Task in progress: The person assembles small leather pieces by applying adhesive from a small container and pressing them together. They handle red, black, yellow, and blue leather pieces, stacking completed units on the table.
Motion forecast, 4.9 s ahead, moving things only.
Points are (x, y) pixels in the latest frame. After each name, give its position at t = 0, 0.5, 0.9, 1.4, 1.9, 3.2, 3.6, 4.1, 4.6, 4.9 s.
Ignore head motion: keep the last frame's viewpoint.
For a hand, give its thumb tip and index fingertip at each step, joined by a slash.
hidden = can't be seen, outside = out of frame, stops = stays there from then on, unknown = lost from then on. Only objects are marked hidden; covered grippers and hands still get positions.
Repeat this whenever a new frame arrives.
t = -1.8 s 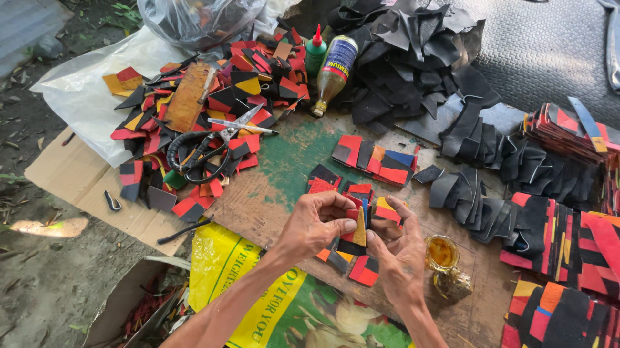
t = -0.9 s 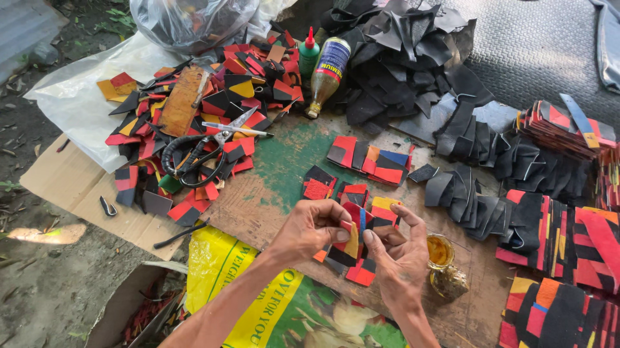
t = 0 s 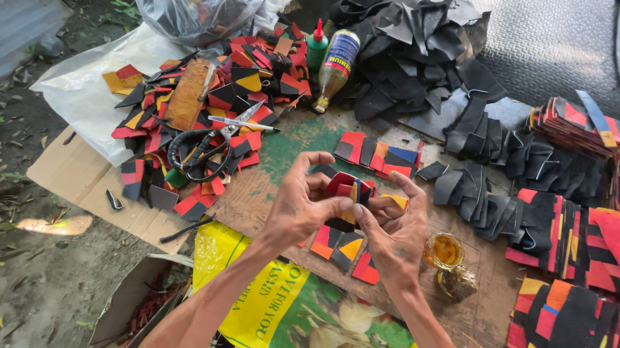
stack of patchwork leather pieces: (347, 200) (307, 193) (296, 158) (305, 155) (299, 158) stops
blue, black and red leather piece: (399, 162) (399, 162) (399, 162) (399, 162) (409, 161) (385, 147) (341, 217) (366, 247) (380, 253) (387, 257)
left hand: (352, 206)/(332, 162) (310, 194)/(306, 164) (297, 158)/(295, 135) (302, 156)/(298, 142) (397, 166)/(405, 140) (376, 144)/(371, 138) (335, 205)/(337, 200) (361, 251)/(362, 238) (380, 260)/(383, 233) (385, 261)/(390, 236)
right hand: (357, 208)/(392, 177) (369, 223)/(392, 191) (387, 265)/(410, 233) (409, 276)/(435, 249) (487, 271)/(513, 251) (480, 276)/(454, 242) (468, 277)/(444, 251) (469, 278)/(446, 261) (416, 297)/(416, 253) (396, 299)/(413, 244)

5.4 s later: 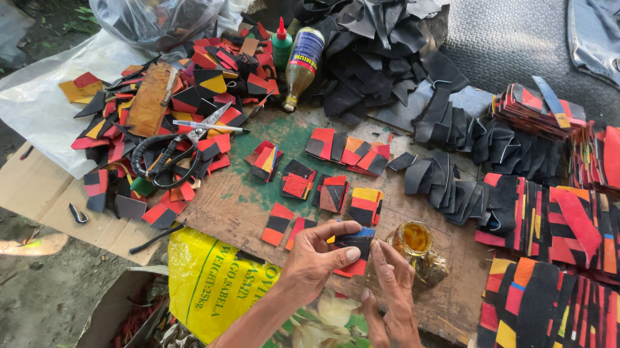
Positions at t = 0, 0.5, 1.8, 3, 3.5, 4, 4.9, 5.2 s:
stack of patchwork leather pieces: (264, 160) (264, 160) (264, 160) (251, 168) (239, 219) (247, 217) stops
blue, black and red leather piece: (354, 248) (344, 241) (266, 160) (250, 165) (235, 216) (241, 214) stops
left hand: (354, 254)/(357, 229) (347, 245)/(348, 220) (267, 161)/(269, 147) (252, 167)/(267, 153) (244, 204)/(262, 188) (310, 153)/(313, 130) (319, 151)/(335, 121) (319, 150)/(335, 122)
right hand: (370, 296)/(376, 246) (377, 294)/(364, 262) (437, 271)/(421, 245) (443, 267)/(422, 251) (440, 264)/(421, 251) (439, 269)/(418, 254) stops

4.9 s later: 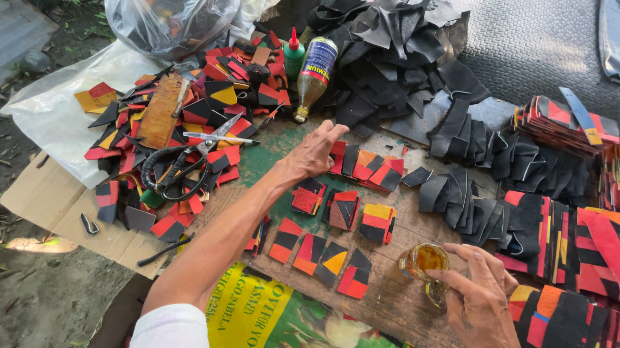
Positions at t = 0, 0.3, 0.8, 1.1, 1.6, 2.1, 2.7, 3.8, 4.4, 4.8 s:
red and brown leather piece: (336, 158) (336, 158) (334, 157) (333, 152) (339, 191) (369, 277) (379, 283) (368, 265) (360, 259) (267, 180)
left hand: (328, 160)/(345, 129) (328, 158)/(345, 130) (323, 150)/(345, 120) (327, 154)/(340, 118) (334, 197)/(328, 194) (369, 287)/(369, 264) (378, 292)/(383, 260) (369, 272)/(371, 242) (364, 263)/(361, 235) (272, 179)/(273, 160)
right hand: (452, 291)/(433, 275) (454, 292)/(432, 275) (449, 289)/(430, 273) (449, 284)/(432, 271) (461, 282)/(441, 271) (402, 300)/(420, 266) (397, 300)/(407, 264) (390, 307)/(383, 285) (380, 313)/(379, 279) (450, 290)/(433, 271)

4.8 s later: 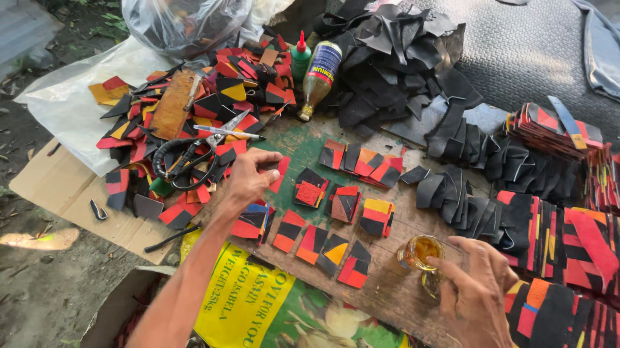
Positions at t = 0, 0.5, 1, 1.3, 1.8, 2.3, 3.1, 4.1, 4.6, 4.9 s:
black leather strip: (352, 158) (352, 158) (352, 158) (357, 151) (358, 146) (343, 213) (388, 265) (379, 245) (374, 251) (381, 259)
left hand: (279, 172)/(280, 154) (280, 180)/(281, 167) (351, 160)/(350, 137) (347, 161)/(359, 138) (354, 153)/(359, 133) (338, 204)/(336, 202) (381, 272)/(386, 252) (371, 251)/(375, 235) (370, 257)/(367, 220) (375, 263)/(380, 238)
right hand: (448, 278)/(433, 260) (447, 267)/(430, 258) (449, 276)/(433, 262) (449, 276)/(432, 259) (436, 274)/(433, 260) (435, 270)/(438, 252) (398, 290)/(404, 250) (434, 275)/(428, 260) (423, 269)/(430, 257) (406, 281)/(404, 247)

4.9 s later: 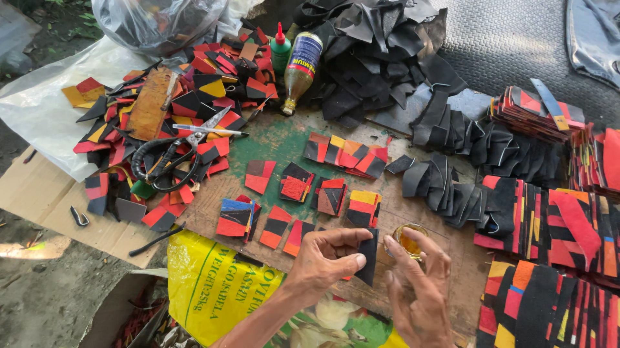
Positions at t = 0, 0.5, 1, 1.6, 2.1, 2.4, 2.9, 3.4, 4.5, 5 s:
black leather strip: (367, 256) (369, 259) (365, 247) (359, 239) (270, 172) (268, 178) stops
orange, red and black leather piece: (349, 154) (349, 154) (349, 154) (349, 154) (349, 154) (349, 154) (349, 154) (349, 154) (345, 153) (369, 230)
left hand: (361, 261)/(367, 235) (365, 263)/(371, 239) (361, 257)/(365, 228) (357, 250)/(356, 220) (272, 178)/(269, 154) (264, 180)/(269, 165) (265, 182)/(264, 156) (340, 160)/(336, 147) (345, 150)/(339, 153) (357, 240)/(363, 227)
right hand: (393, 277)/(389, 244) (396, 272)/(384, 241) (380, 298)/(389, 247) (370, 299)/(373, 256) (412, 280)/(399, 260) (433, 278)/(423, 253) (436, 269)/(412, 241) (442, 268)/(420, 253) (422, 268)/(416, 250) (395, 273)/(404, 242)

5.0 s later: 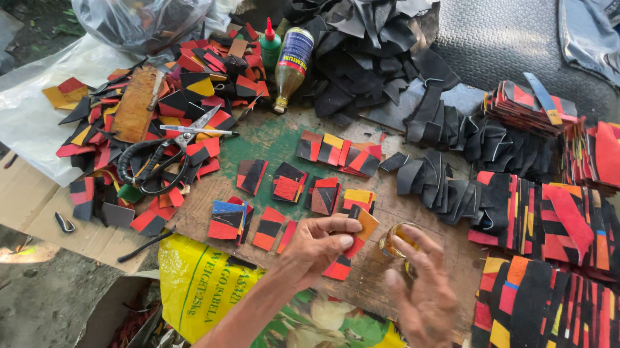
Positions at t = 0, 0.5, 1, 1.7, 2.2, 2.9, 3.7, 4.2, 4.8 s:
orange, red and black leather piece: (360, 230) (368, 242) (365, 236) (361, 230) (365, 237) (354, 228) (364, 246) (361, 243) (355, 232)
left hand: (348, 240)/(355, 227) (359, 253)/(366, 230) (360, 245)/(365, 224) (355, 239)/(360, 217) (358, 245)/(363, 224) (348, 237)/(350, 221) (358, 256)/(366, 231) (358, 256)/(364, 226) (356, 249)/(358, 217)
right hand: (387, 274)/(396, 242) (373, 277)/(394, 230) (371, 283)/(383, 238) (388, 287)/(369, 260) (394, 272)/(378, 243) (428, 265)/(411, 252) (373, 284)/(389, 234) (375, 288)/(380, 243) (390, 286)/(376, 264)

